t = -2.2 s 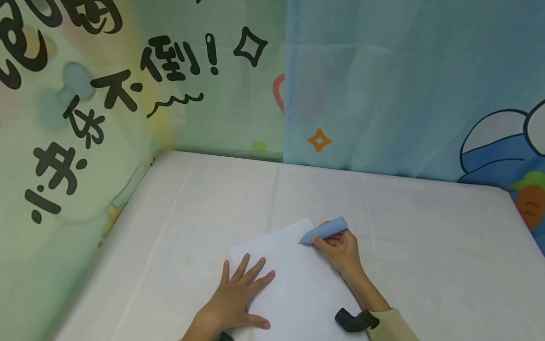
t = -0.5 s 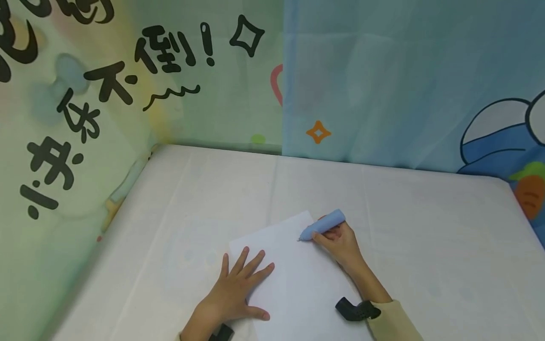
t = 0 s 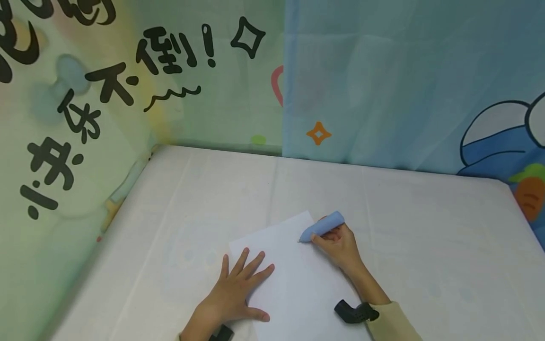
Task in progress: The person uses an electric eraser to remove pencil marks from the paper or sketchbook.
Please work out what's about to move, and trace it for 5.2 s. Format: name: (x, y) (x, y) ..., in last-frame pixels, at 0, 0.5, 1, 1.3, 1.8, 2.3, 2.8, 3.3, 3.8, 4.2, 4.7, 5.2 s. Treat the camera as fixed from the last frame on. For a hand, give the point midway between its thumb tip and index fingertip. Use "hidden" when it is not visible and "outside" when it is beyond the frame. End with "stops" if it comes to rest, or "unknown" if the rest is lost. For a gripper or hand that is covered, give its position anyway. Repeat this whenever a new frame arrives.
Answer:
light blue electric eraser: (323, 226) (323, 227) (323, 227) (322, 228) (322, 228) (323, 228) (325, 235) stops

